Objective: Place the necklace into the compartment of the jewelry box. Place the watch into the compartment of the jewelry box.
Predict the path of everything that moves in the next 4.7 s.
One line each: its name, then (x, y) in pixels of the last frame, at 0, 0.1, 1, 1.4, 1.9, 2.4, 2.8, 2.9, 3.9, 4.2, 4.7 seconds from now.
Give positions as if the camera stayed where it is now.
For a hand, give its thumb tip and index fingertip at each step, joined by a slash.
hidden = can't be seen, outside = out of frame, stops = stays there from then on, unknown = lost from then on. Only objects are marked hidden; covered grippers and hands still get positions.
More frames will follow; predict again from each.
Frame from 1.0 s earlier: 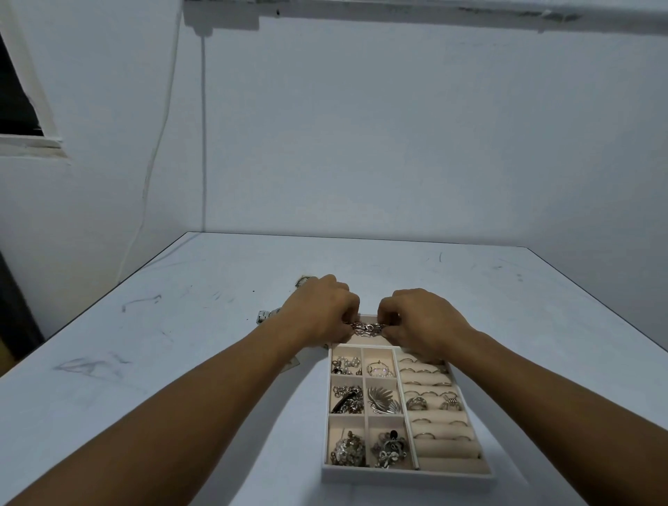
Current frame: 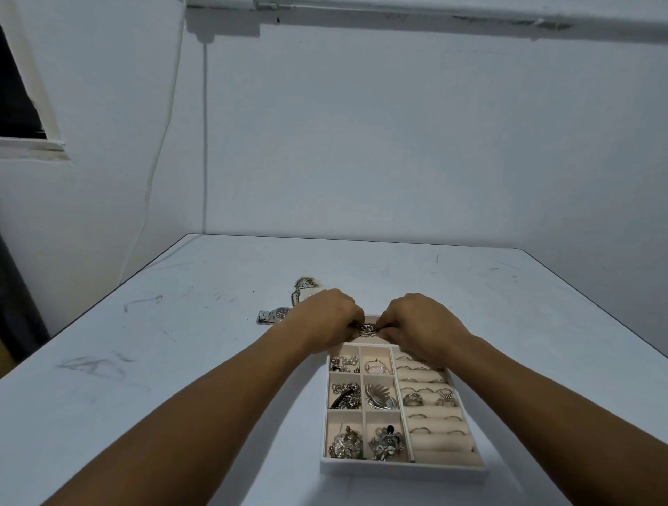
silver wristwatch: (280, 314) (280, 314) (280, 314) (280, 314) (273, 318) (319, 299) (373, 333) stops
left hand: (356, 329)/(357, 325) (355, 326)/(354, 324) (347, 314)/(339, 311) (266, 315)/(269, 316) (287, 363)/(290, 341) (330, 365)/(332, 344) (356, 327)/(357, 315) (363, 327)/(360, 316) (361, 332)/(357, 325) (352, 327)/(346, 333) (352, 331)/(345, 330)
right hand: (380, 326)/(372, 327) (380, 326)/(374, 328) (391, 315)/(395, 327) (325, 311)/(317, 294) (278, 318)/(288, 318) (318, 303)/(319, 299) (365, 328)/(369, 323) (365, 330)/(369, 324) (384, 338)/(381, 337) (386, 335)/(392, 342) (389, 334)/(398, 342)

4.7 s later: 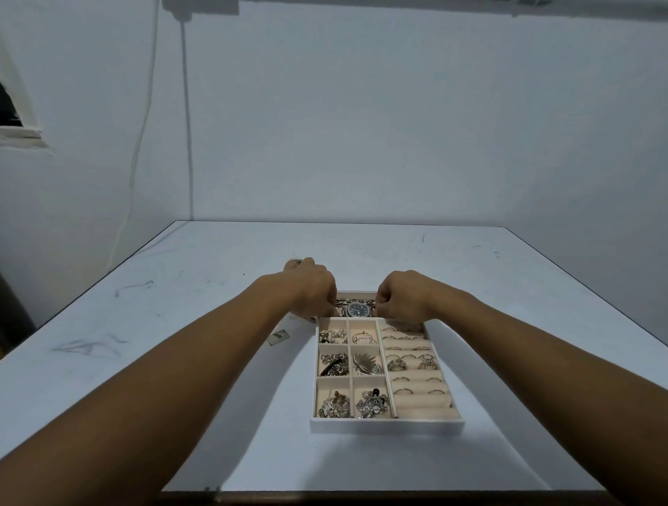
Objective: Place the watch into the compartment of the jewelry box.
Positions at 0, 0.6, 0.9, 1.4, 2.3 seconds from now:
white jewelry box with beige compartments: (378, 358) (378, 358) (379, 358) (376, 346) (368, 294)
left hand: (340, 307)/(334, 306) (330, 349)/(332, 326) (333, 387)/(342, 357) (323, 370)/(339, 342) (328, 310)/(325, 314)
right hand: (375, 308)/(384, 316) (421, 335)/(415, 307) (442, 383)/(432, 354) (442, 375)/(424, 343) (425, 310)/(408, 306)

